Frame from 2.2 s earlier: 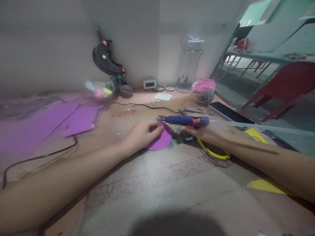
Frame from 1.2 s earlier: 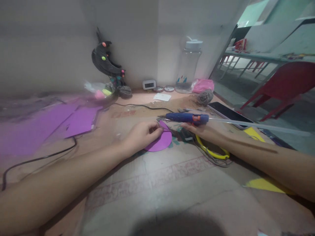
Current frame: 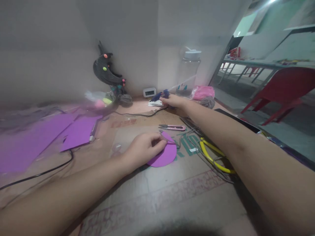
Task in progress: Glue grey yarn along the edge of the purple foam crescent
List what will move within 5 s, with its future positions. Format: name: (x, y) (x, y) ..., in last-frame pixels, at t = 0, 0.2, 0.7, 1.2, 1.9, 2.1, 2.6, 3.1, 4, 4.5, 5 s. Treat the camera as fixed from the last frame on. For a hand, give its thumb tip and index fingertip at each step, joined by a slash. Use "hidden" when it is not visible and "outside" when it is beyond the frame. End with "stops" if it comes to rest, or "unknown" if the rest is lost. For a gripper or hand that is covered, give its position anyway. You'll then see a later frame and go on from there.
blue hot glue gun: (161, 96) (165, 93) (167, 94) stops
purple foam crescent: (168, 154) (169, 154) (169, 154) (167, 150) (167, 143) (166, 145) (166, 146) (167, 147) (169, 147) (167, 157) (166, 157)
left hand: (165, 141)/(163, 149) (166, 141)/(163, 149) (166, 142)/(164, 149) (165, 139)/(163, 147) (167, 138)/(169, 139) (166, 137)/(166, 142) (163, 139)/(161, 144) (164, 142)/(163, 147) (165, 144)/(163, 150) stops
right hand: (161, 99)/(163, 101) (165, 98)/(166, 97) (174, 103)/(176, 101) (172, 148)/(165, 128) (170, 147)/(162, 134) (170, 143)/(165, 137) (178, 126)/(179, 130) (174, 135)/(168, 122) (173, 130)/(173, 133) (170, 136)/(171, 139) (170, 137)/(172, 141)

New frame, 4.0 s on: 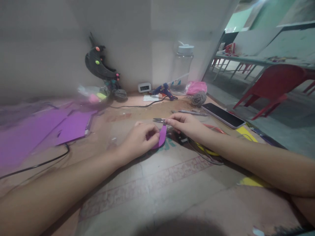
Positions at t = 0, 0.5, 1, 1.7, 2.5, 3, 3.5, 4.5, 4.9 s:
purple foam crescent: (162, 138) (159, 146) (159, 146) (158, 153) (158, 152) (160, 155) (162, 157) (162, 145) (163, 146)
left hand: (158, 135)/(157, 140) (162, 135)/(158, 142) (161, 135)/(159, 140) (162, 132)/(160, 136) (160, 128)/(156, 133) (162, 130)/(158, 134) (162, 131)/(159, 136) (158, 122)/(156, 128) (162, 130)/(159, 133)
right hand: (165, 121)/(165, 125) (162, 127)/(164, 131) (163, 127)/(164, 132) (162, 131)/(164, 134) (163, 129)/(165, 133) (163, 129)/(165, 133) (163, 129)/(164, 132) (163, 130)/(168, 136) (163, 128)/(167, 134)

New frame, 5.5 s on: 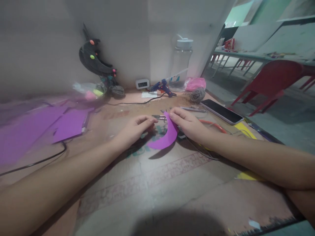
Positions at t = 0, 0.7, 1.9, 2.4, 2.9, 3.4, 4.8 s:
purple foam crescent: (169, 136) (166, 141) (166, 140) (167, 140) (165, 144) (168, 138) (173, 148)
short piece of grey yarn: hidden hidden hidden (161, 129) (162, 124) (162, 119) (160, 125)
left hand: (156, 119)/(157, 123) (161, 129)/(161, 130) (161, 128)/(161, 130) (162, 128)/(161, 133) (162, 130)/(159, 135) (161, 126)/(157, 135) (160, 124)/(157, 133)
right hand: (169, 114)/(174, 122) (163, 123)/(166, 128) (163, 121)/(166, 127) (163, 120)/(166, 126) (159, 126)/(163, 128) (163, 119)/(167, 121) (160, 127)/(166, 131)

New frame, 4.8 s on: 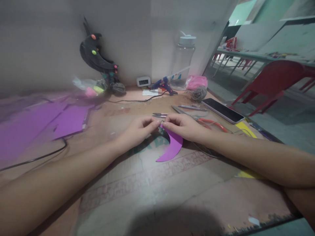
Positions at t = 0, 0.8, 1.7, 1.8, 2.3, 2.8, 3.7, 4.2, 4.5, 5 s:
right hand: (162, 125)/(167, 129) (162, 126)/(168, 130) (164, 122)/(163, 119) (163, 124)/(161, 120) (163, 123)/(163, 124) (163, 124)/(165, 125) (166, 116)/(169, 122) (162, 124)/(171, 131) stops

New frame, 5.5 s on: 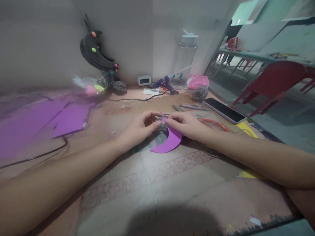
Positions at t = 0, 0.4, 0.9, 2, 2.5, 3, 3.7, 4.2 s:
left hand: (162, 122)/(162, 117) (162, 123)/(164, 121) (163, 123)/(162, 123) (162, 123)/(162, 121) (162, 123)/(161, 124) (163, 123)/(162, 125) (161, 120)/(159, 122) (161, 121)/(160, 118)

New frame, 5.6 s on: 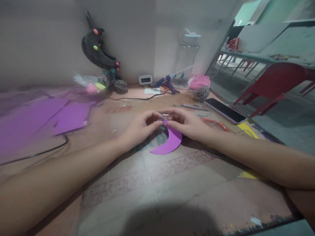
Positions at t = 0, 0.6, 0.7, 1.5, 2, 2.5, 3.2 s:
purple foam crescent: (174, 140) (171, 137) (171, 136) (173, 134) (169, 133) (171, 133) (164, 136)
right hand: (166, 123)/(160, 113) (165, 123)/(164, 123) (165, 124)/(166, 125) (171, 115)/(174, 118) (171, 124)/(175, 131) (170, 116)/(170, 120) (169, 117)/(163, 113)

